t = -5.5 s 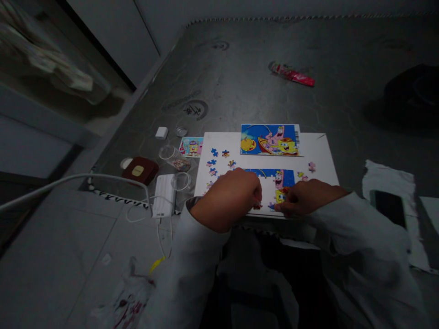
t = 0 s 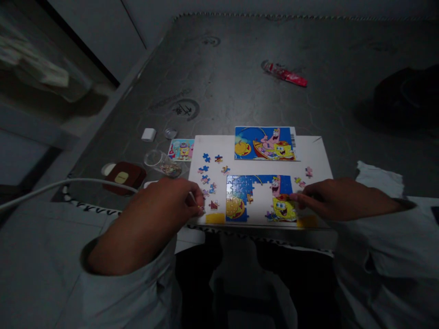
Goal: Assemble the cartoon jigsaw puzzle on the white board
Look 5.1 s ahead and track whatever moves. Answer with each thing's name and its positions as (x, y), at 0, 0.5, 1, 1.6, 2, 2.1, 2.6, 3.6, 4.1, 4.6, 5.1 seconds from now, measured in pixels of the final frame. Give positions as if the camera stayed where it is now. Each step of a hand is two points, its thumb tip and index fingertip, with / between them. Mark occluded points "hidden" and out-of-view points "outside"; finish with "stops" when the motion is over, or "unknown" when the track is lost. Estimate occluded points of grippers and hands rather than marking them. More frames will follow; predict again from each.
pink jigsaw piece: (200, 209) (200, 212) (262, 210) (264, 215) stops
left hand: (194, 210)/(196, 212) (195, 209)/(194, 212) (254, 207)/(258, 211) (254, 207)/(258, 214) (254, 205)/(253, 212) (256, 204)/(254, 212) (255, 204)/(252, 206) (262, 209)/(250, 206) (254, 205)/(242, 204) (203, 201)/(199, 200) (213, 208)/(217, 201)
right hand: (290, 196)/(299, 206) (287, 196)/(298, 208) (274, 206)/(291, 215) (274, 213)/(285, 215) (272, 213)/(283, 215) (271, 212)/(281, 213) (269, 210)/(279, 210) unknown

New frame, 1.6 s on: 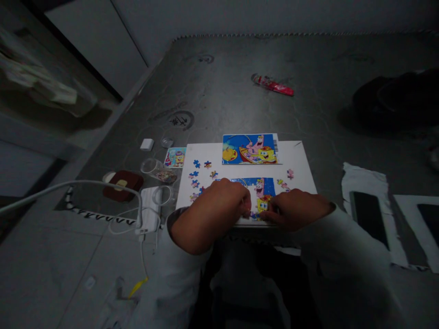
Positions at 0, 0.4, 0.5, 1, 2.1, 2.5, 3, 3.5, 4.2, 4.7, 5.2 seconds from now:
brown and pink jigsaw piece: (202, 207) (202, 207) (202, 207) (202, 207) (202, 207) (202, 207) (202, 207) (203, 209) (247, 214) stops
left hand: (241, 209)/(245, 215) (241, 207)/(242, 214) (243, 206)/(242, 213) (243, 206)/(241, 208) (249, 211)/(239, 208) (241, 206)/(231, 206) (194, 204)/(190, 204) (203, 210)/(208, 204) (242, 207)/(245, 211) (241, 209)/(245, 211) (239, 207)/(241, 211)

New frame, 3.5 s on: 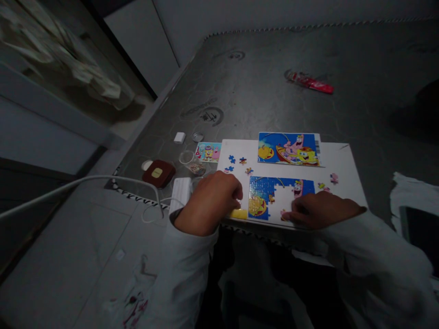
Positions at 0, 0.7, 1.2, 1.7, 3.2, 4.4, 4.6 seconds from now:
brown and pink jigsaw piece: (238, 203) (281, 214) (282, 216) (281, 215) stops
left hand: (235, 205)/(239, 199) (275, 206)/(277, 211) (274, 208)/(277, 210) (272, 206)/(272, 210) (260, 211)/(248, 209) (220, 182)/(214, 186) (218, 188)/(216, 189)

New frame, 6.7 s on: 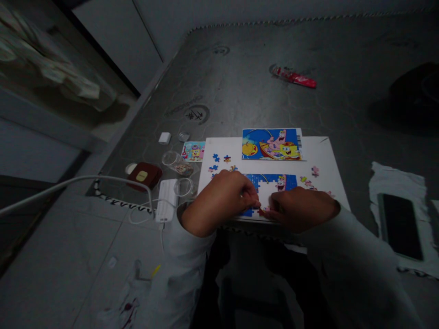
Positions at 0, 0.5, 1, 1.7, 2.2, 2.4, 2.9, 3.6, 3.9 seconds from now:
left hand: (254, 200)/(255, 202) (254, 204)/(254, 208) (252, 202)/(252, 206) (252, 198)/(252, 203) (241, 211)/(240, 209) (243, 209)/(240, 209) (243, 212)/(241, 208) (244, 208)/(240, 207) (245, 203)/(239, 204)
right hand: (265, 211)/(276, 213) (262, 212)/(273, 211) (262, 212)/(272, 212) (262, 212)/(273, 212) (260, 209)/(271, 211) (258, 207)/(268, 209) (258, 208)/(268, 211) (258, 206)/(269, 208) (262, 205)/(272, 207)

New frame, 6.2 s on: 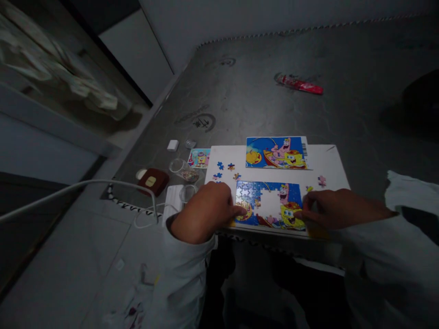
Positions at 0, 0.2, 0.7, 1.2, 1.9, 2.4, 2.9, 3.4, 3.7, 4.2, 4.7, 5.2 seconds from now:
orange and blue jigsaw piece: (231, 166) (231, 166) (231, 166) (230, 167) (259, 192) (266, 205) (265, 203) (266, 204) (263, 204) (256, 205) stops
left hand: (241, 210)/(228, 214) (231, 193)/(222, 197) (225, 172)/(229, 165) (232, 170)/(232, 165) (257, 190)/(261, 191) (260, 199)/(263, 200) (257, 202)/(259, 205) (261, 204)/(262, 207) (258, 204)/(259, 209) (244, 209)/(242, 211) (250, 206)/(249, 206) (253, 201)/(251, 203)

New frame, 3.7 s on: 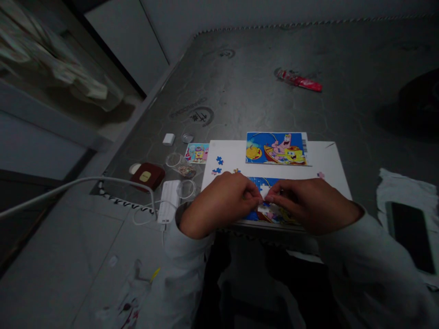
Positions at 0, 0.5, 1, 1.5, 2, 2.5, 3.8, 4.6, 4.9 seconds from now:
left hand: (258, 199)/(258, 205) (243, 205)/(241, 207) (250, 202)/(248, 202) (252, 197)/(250, 199) (254, 199)/(247, 202) (252, 198)/(248, 201) (214, 186)/(210, 188) (206, 183)/(200, 183) (206, 180)/(201, 178)
right hand: (267, 195)/(269, 199) (256, 198)/(263, 202) (259, 197)/(265, 200) (260, 201)/(264, 208) (263, 204)/(269, 212) (264, 205)/(270, 210) (286, 195)/(301, 194) (288, 193)/(303, 195) (288, 192)/(302, 194)

